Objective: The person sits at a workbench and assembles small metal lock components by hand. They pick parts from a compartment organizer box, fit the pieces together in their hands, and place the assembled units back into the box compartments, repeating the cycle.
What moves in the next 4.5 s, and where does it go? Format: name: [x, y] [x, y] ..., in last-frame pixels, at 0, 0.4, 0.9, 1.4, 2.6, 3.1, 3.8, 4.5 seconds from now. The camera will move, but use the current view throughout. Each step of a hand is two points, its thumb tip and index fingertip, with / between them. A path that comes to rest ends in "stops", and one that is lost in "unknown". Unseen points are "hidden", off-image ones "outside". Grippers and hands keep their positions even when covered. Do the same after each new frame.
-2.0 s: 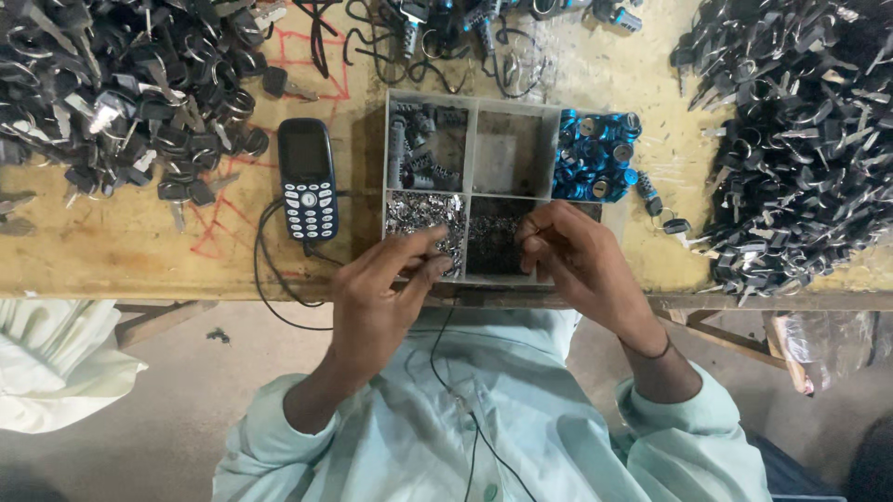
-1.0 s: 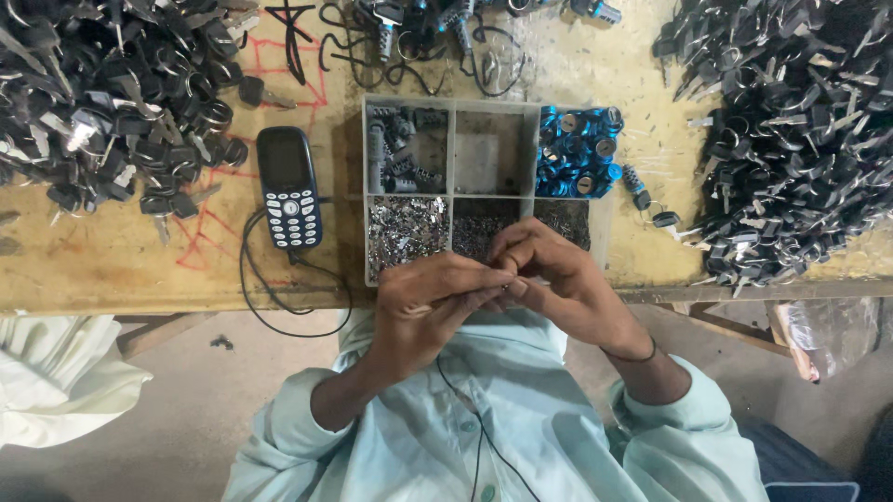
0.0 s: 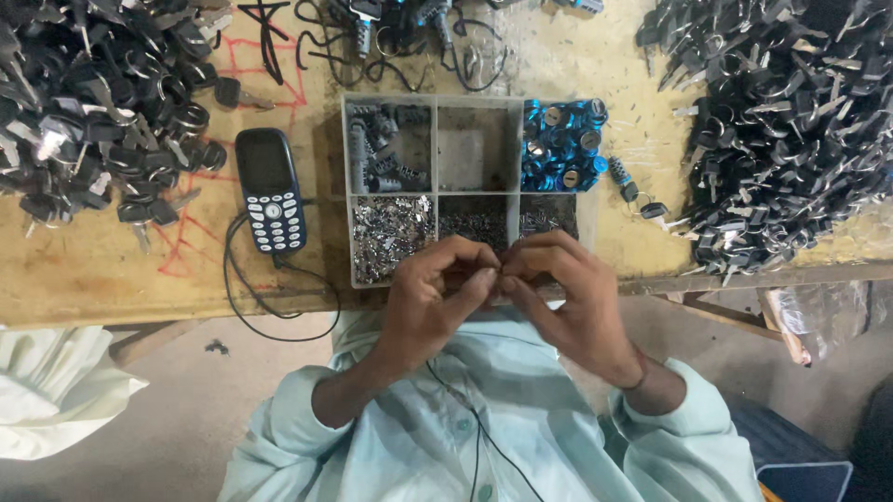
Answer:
grey lock cylinder: hidden hidden hidden hidden [488, 271] [480, 279] [504, 272] [488, 292]
blue metal lock cap: hidden hidden hidden hidden hidden hidden [518, 268] [500, 294]
left hand: [488, 272]/[493, 266] [485, 289]/[487, 278] [457, 295]/[465, 288] [448, 279]/[453, 274] [476, 284]/[471, 285] [479, 286]/[482, 269] [486, 302]/[497, 287] [494, 295]/[505, 274]
right hand: [512, 284]/[518, 267] [508, 292]/[514, 281] [496, 249]/[492, 210] [405, 172]/[405, 152] [533, 291]/[500, 264] [558, 194]/[550, 181] [533, 271]/[532, 259] [647, 225]/[672, 195]

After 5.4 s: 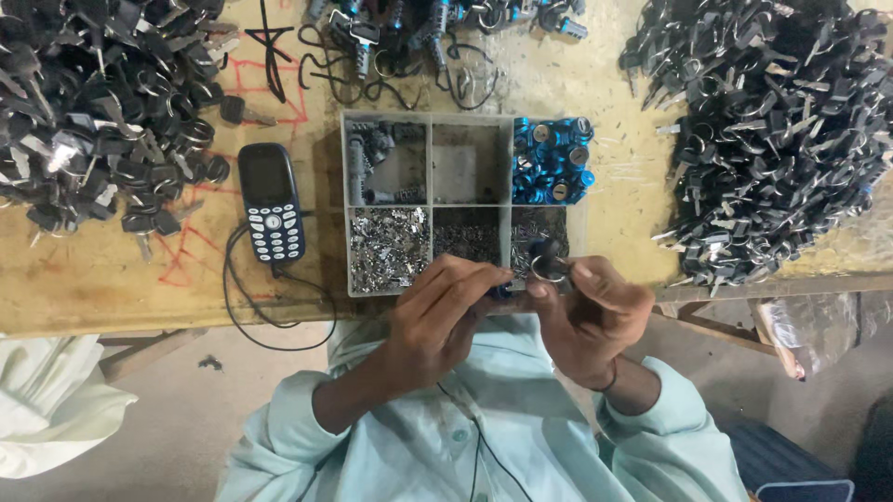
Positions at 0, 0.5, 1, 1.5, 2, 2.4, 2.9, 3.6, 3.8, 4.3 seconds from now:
blue-capped lock cylinder with black keys: [548, 262] [508, 289] hidden hidden hidden hidden hidden hidden hidden hidden
left hand: [489, 296]/[499, 267] [502, 322]/[493, 299] [410, 263]/[398, 260] [407, 270]/[394, 264] [428, 265]/[427, 248] [436, 264]/[434, 250] [442, 266]/[443, 254] [472, 279]/[480, 264] [472, 283]/[477, 267] [465, 275]/[470, 268]
right hand: [539, 285]/[591, 272] [511, 342]/[518, 276] [494, 262]/[483, 237] [484, 265]/[484, 252] [473, 260]/[478, 246] [465, 264]/[469, 248] [483, 262]/[485, 250] [498, 278]/[492, 275] [502, 286]/[500, 270] [533, 269]/[543, 257]

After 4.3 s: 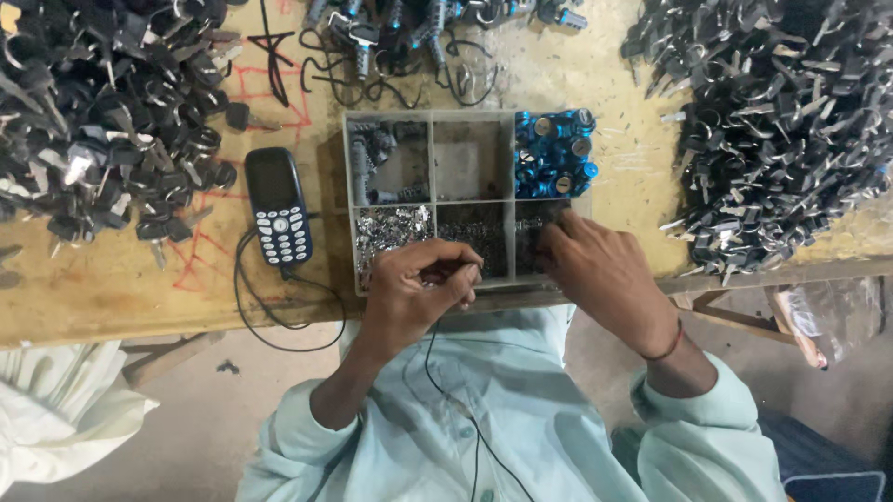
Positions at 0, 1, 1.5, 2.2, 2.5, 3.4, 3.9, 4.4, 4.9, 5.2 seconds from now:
grey lock cylinder: hidden hidden hidden hidden [472, 248] [494, 276] [493, 283] [496, 279] [499, 275] [501, 272]
left hand: [472, 271]/[477, 263] [492, 294]/[497, 282] [559, 279]/[564, 275] [469, 296]/[474, 289] [447, 261]/[451, 258] [485, 283]/[474, 282] [489, 298]/[490, 282] [500, 291]/[498, 278] [494, 286]/[498, 275] [482, 293]/[496, 278]
right hand: [540, 263]/[551, 250] [516, 303]/[521, 285] [575, 289]/[580, 254] [386, 140]/[391, 120] [489, 257]/[462, 211] [539, 298]/[507, 272] [553, 152]/[551, 138] [553, 129]/[562, 122] [562, 139]/[567, 131] [541, 307]/[545, 289]

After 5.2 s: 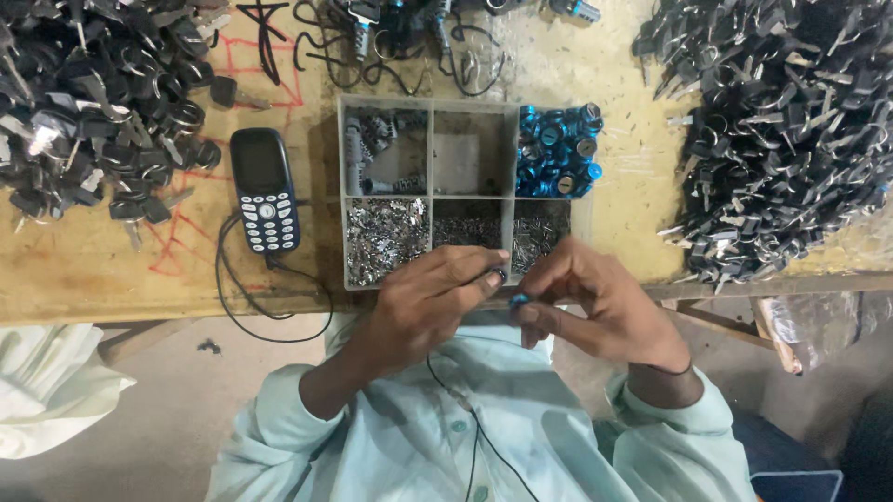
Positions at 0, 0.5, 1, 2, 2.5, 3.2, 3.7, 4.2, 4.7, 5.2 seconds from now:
grey lock cylinder: [495, 275] [487, 280] [488, 286] [489, 298] hidden hidden hidden hidden [496, 263] [535, 236]
blue metal lock cap: [519, 301] [498, 281] [501, 287] [506, 299] [510, 301] [515, 304] [513, 281] [501, 262] [501, 255] [479, 266]
pair of black-headed keys on a ring: hidden hidden hidden [748, 116] hidden hidden [521, 272] [512, 243] [512, 236] [503, 272]
left hand: [474, 294]/[490, 281] [478, 308]/[483, 294] [478, 306]/[501, 275] [496, 302]/[511, 281] [485, 308]/[500, 290] [503, 323]/[510, 297] [510, 304]/[513, 281] [513, 286]/[503, 265] [500, 279]/[496, 262] [460, 290]/[469, 260]
right hand: [533, 312]/[539, 294] [514, 283]/[517, 276] [495, 297]/[520, 271] [736, 121]/[743, 117] [540, 303]/[510, 251] [546, 327]/[514, 254] [503, 343]/[520, 245] [515, 285]/[522, 263] [508, 266]/[529, 247] [499, 293]/[476, 235]

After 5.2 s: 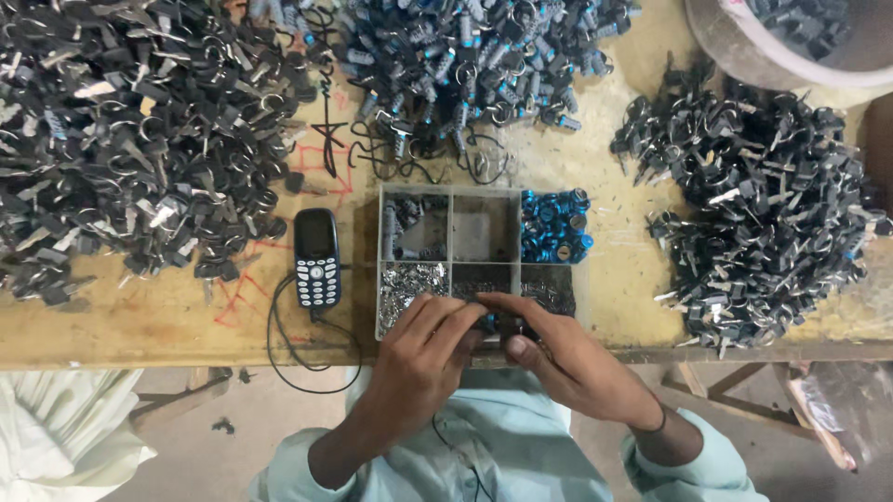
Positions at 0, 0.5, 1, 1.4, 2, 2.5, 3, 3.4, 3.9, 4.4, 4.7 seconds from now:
grey lock cylinder: [541, 302] [576, 275] [613, 247] stops
blue metal lock cap: [490, 322] [571, 300] [612, 257] stops
pair of black-headed keys on a ring: [511, 328] [578, 315] [623, 271] stops
left hand: [473, 339]/[479, 310] [481, 346]/[472, 306] [413, 312]/[403, 310] [410, 314]/[399, 308] [411, 315]/[397, 312] [452, 324]/[456, 316] [478, 336]/[488, 325] [484, 340]/[486, 326] [485, 348]/[483, 337] [480, 334]/[482, 327] [482, 339]/[481, 331]
right hand: [507, 343]/[486, 293] [579, 314]/[563, 276] [524, 320]/[526, 305] [485, 323]/[475, 304] [484, 324]/[482, 307] [478, 334]/[479, 328] [499, 336]/[493, 331] [503, 342]/[504, 328] [497, 343]/[490, 305] [546, 312]/[550, 305] [563, 308]/[559, 297]

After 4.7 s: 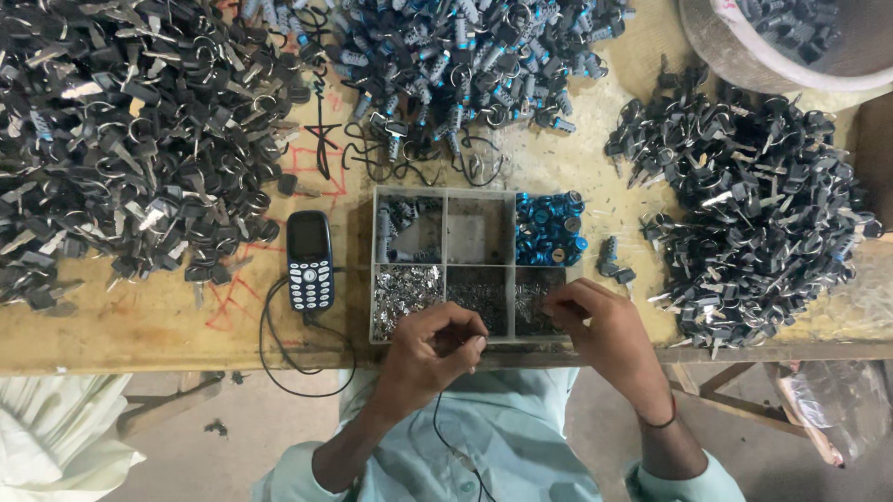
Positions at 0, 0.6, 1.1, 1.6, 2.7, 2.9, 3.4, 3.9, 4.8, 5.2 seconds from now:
grey lock cylinder: hidden hidden hidden hidden [424, 217] [473, 319] [484, 337] [485, 339] [492, 347] [492, 352]
left hand: [478, 344]/[478, 336] [479, 340]/[486, 332] [481, 337]/[490, 328] [482, 345]/[489, 335] [448, 334]/[455, 330] [451, 326]/[458, 323] [478, 354]/[475, 350] [482, 345]/[477, 341] [490, 364]/[485, 334] [488, 358]/[491, 344]
right hand: [559, 312]/[555, 301] [508, 337]/[508, 333] [507, 345]/[507, 335] [507, 346]/[507, 338] [438, 232]/[436, 213] [482, 324]/[479, 290] [514, 348]/[481, 325] [525, 357]/[490, 327] [504, 364]/[500, 329] [549, 225]/[548, 215]

